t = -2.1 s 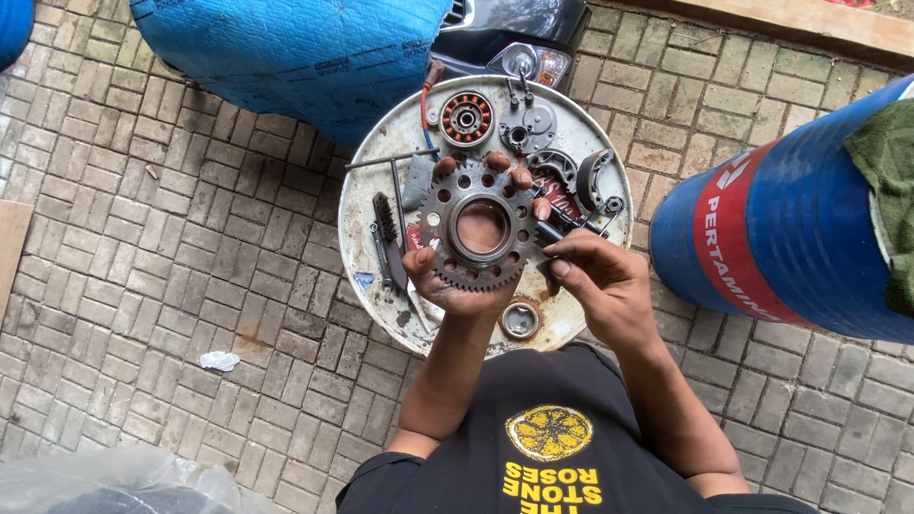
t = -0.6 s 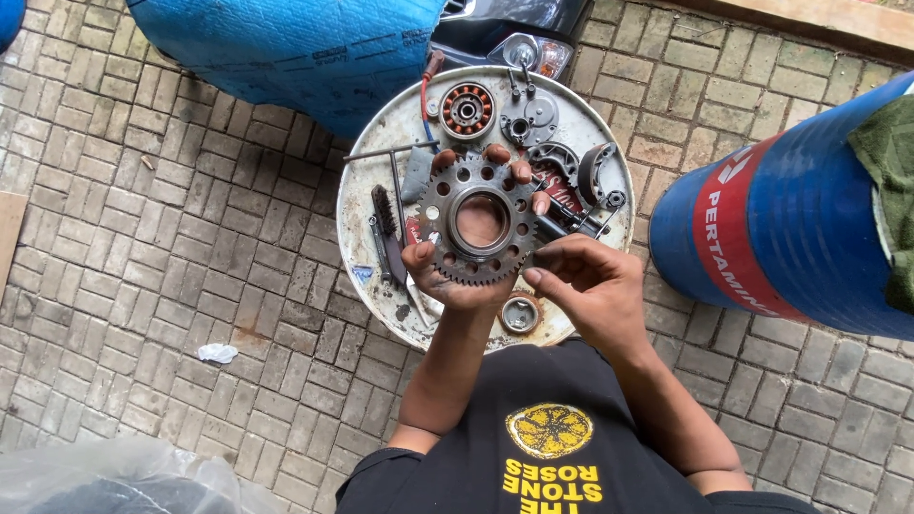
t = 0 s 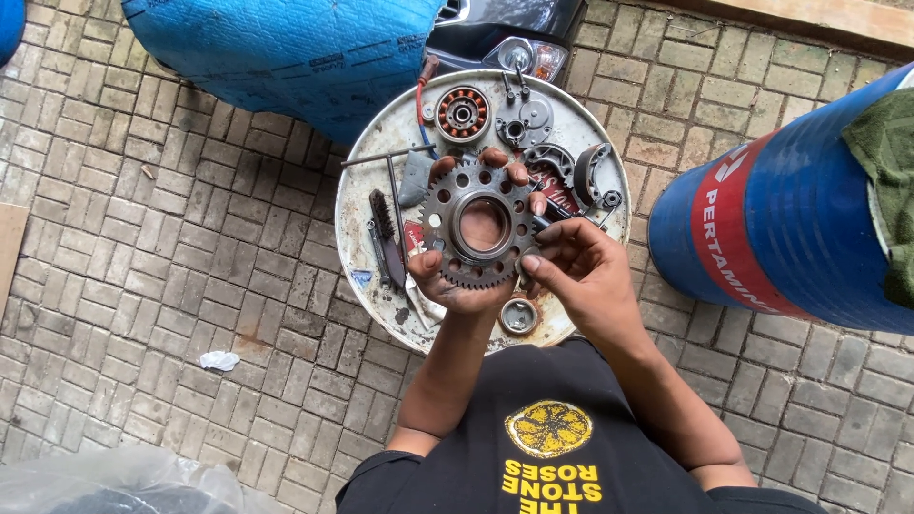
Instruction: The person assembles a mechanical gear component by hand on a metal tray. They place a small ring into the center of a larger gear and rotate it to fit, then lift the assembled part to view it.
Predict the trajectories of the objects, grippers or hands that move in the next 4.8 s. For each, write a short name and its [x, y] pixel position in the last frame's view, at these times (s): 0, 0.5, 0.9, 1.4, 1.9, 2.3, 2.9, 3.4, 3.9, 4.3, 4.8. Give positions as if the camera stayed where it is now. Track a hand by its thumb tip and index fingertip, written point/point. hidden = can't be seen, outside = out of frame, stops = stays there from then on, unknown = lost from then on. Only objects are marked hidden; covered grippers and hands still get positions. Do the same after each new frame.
small piece of sandpaper: [524, 254] [526, 247] [535, 230] [532, 244] [544, 240] [537, 251] [529, 252] [538, 250] [548, 250] [534, 247] [538, 247]
left hand: [429, 248]/[444, 159] [439, 255]/[456, 161] [431, 246]/[453, 154] [430, 250]/[452, 153] [439, 262]/[456, 160] [442, 265]/[462, 165] [442, 270]/[457, 165] [444, 264]/[460, 161] [435, 256]/[457, 153] [436, 254]/[460, 158] [442, 268]/[460, 165]
right hand: [528, 262]/[539, 241] [528, 252]/[547, 245] [537, 233]/[562, 237] [532, 246]/[566, 252] [539, 241]/[577, 250] [533, 254]/[576, 256] [526, 257]/[570, 261] [536, 252]/[581, 265] [543, 251]/[587, 264] [532, 249]/[567, 243] [538, 249]/[570, 236]

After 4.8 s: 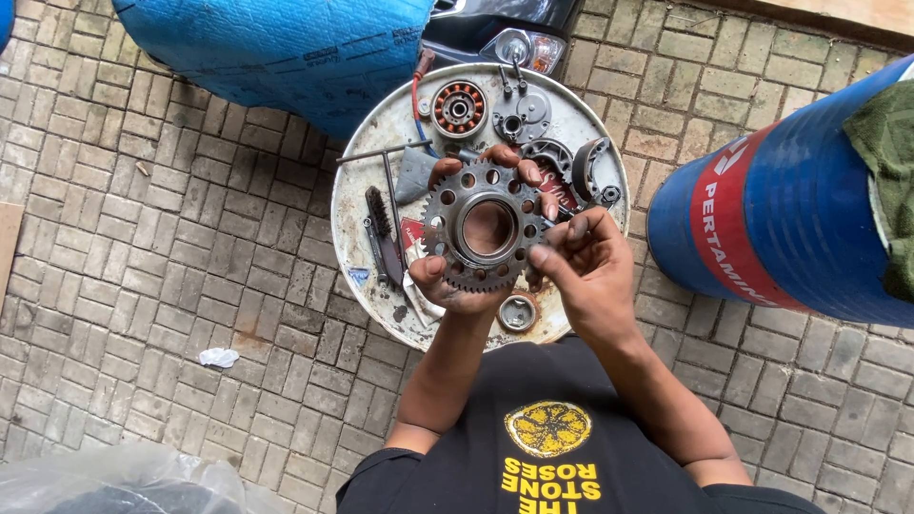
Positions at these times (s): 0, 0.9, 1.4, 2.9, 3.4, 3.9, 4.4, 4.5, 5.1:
large steel gear with holes: [484, 227] [482, 221] [477, 222] [482, 222] [493, 245] [505, 273] [511, 284] [509, 291] [467, 276]
small piece of sandpaper: [537, 247] [535, 235] [528, 237] [532, 227] [535, 234] [540, 274] [551, 290] [552, 281] [505, 293]
left hand: [439, 272]/[456, 166] [436, 263]/[442, 164] [433, 260]/[438, 164] [435, 248]/[445, 163] [447, 277]/[462, 186] [458, 298]/[473, 211] [458, 305]/[482, 228] [459, 317]/[483, 233] [416, 297]/[439, 221]
right hand: [537, 250]/[569, 236] [532, 238]/[571, 231] [529, 241]/[567, 230] [534, 230]/[569, 228] [537, 239]/[573, 235] [539, 278]/[584, 270] [549, 294]/[586, 286] [550, 284]/[581, 288] [509, 295]/[545, 287]

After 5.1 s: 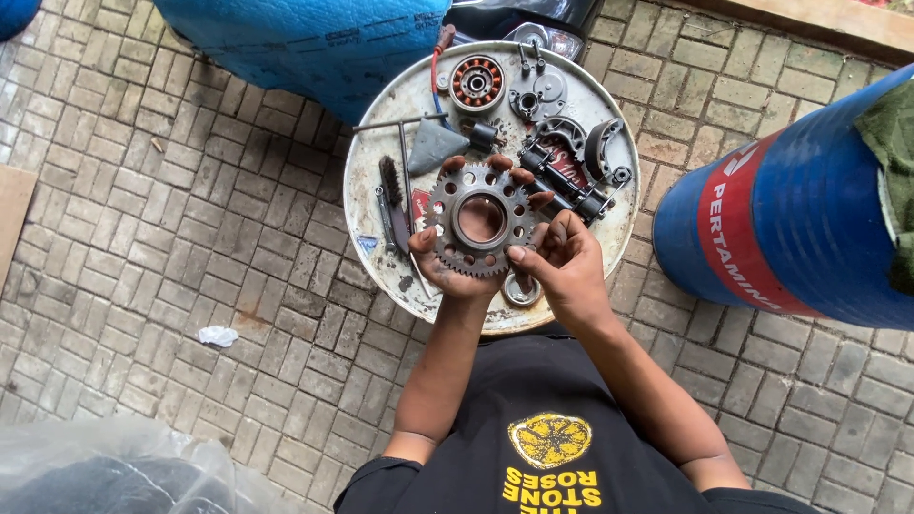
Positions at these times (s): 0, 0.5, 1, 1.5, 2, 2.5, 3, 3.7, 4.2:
large steel gear with holes: [480, 220] [422, 194] [391, 195] [393, 182] [386, 181] [388, 180] [398, 182] [445, 183] [457, 188]
small piece of sandpaper: [514, 248] [488, 230] [446, 231] [435, 228] [427, 231] [478, 203] [442, 221] [464, 207] [478, 207]
left hand: [429, 237]/[456, 164] [379, 198]/[403, 133] [355, 213]/[368, 139] [353, 199]/[379, 125] [347, 200]/[373, 126] [343, 197]/[378, 119] [359, 192]/[391, 122] [407, 172]/[451, 129] [426, 176]/[461, 139]
right hand: [518, 249]/[554, 245] [488, 230]/[494, 219] [446, 230]/[457, 235] [431, 229]/[447, 241] [423, 232]/[440, 242] [482, 199]/[495, 209] [439, 221]/[452, 226] [464, 206]/[467, 230] [478, 209]/[479, 232]

